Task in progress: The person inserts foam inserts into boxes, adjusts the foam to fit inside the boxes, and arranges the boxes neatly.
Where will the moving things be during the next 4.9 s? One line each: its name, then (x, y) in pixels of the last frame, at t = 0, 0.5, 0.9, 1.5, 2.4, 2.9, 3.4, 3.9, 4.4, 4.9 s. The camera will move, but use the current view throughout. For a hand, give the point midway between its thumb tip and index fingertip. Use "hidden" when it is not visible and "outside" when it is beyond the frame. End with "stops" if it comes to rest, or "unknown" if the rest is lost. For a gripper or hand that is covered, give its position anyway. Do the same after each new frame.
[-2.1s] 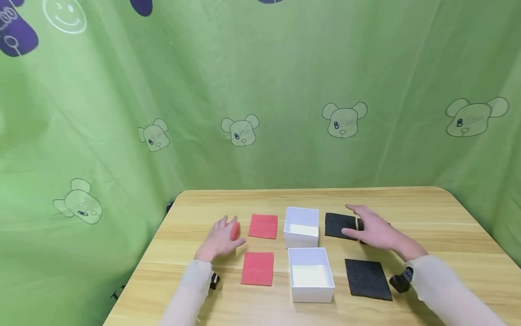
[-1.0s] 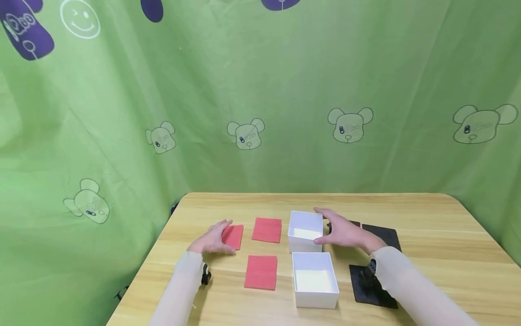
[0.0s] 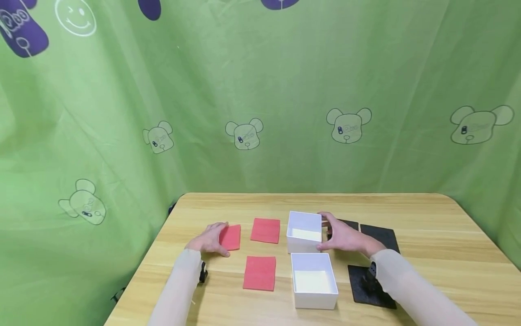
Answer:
red foam square: (230, 237) (232, 239) (233, 239) (232, 234) (260, 221) (281, 217) (297, 219) (303, 224) stops
left hand: (243, 238) (243, 240) (242, 241) (243, 235) (270, 221) (291, 217) (306, 219) (313, 223) stops

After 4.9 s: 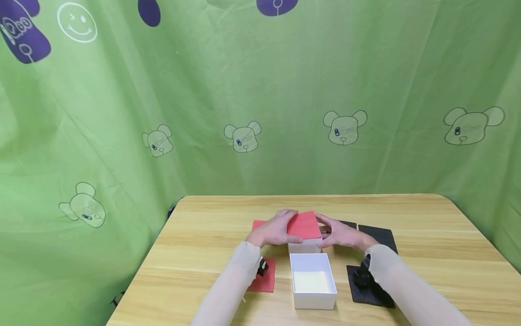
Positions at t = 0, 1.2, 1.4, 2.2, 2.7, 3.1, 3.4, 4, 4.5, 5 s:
left hand: (312, 224) (308, 224) (311, 224) (321, 223) (323, 225) (327, 225) stops

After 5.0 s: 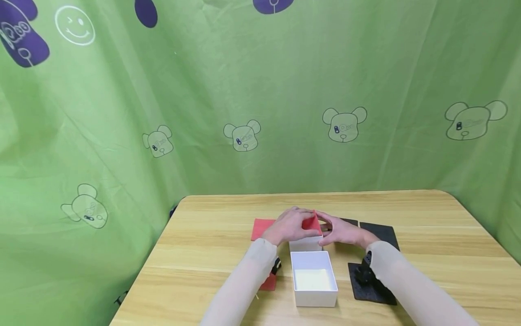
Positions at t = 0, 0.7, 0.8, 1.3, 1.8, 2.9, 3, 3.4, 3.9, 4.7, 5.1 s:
left hand: (329, 223) (329, 224) (328, 225) (331, 222) (330, 225) (324, 228) (319, 226) (310, 225) (281, 224) (279, 228) (279, 229)

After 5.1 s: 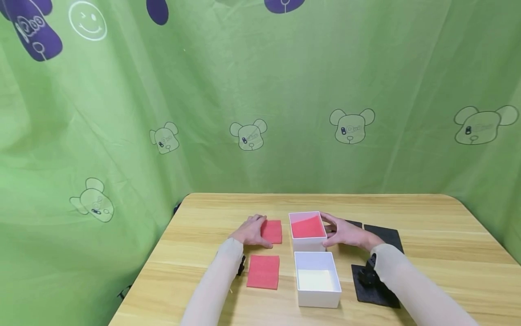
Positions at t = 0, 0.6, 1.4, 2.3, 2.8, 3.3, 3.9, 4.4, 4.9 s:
red foam square: (271, 232) (271, 229) (287, 215) (309, 224) stops
left hand: (282, 229) (282, 226) (300, 213) (322, 221) (324, 223) (326, 223) (329, 222) stops

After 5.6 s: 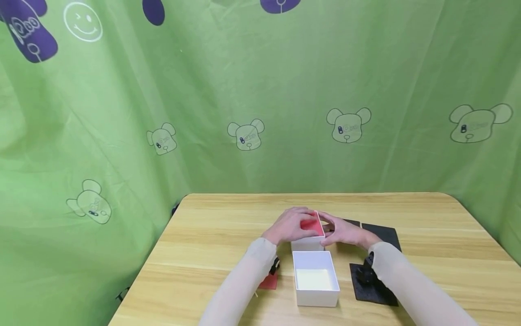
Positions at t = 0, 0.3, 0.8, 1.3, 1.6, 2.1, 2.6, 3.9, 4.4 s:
red foam square: (269, 282) (269, 282) (269, 282) (269, 282) (269, 282) (269, 282) (269, 282) (269, 282) (264, 271)
left hand: (328, 225) (329, 225) (325, 225) (328, 228) (325, 226) (318, 226) (312, 226) (286, 232) (278, 264)

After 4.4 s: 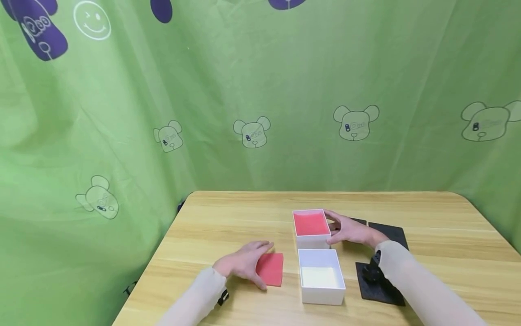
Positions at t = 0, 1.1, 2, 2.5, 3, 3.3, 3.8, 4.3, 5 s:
red foam square: (269, 269) (270, 246) (303, 219) (313, 221) (314, 222) (315, 221) (316, 223) (317, 223) (312, 224)
left hand: (283, 263) (284, 243) (316, 217) (326, 220) (328, 222) (330, 221) (332, 220) (333, 221) (322, 222)

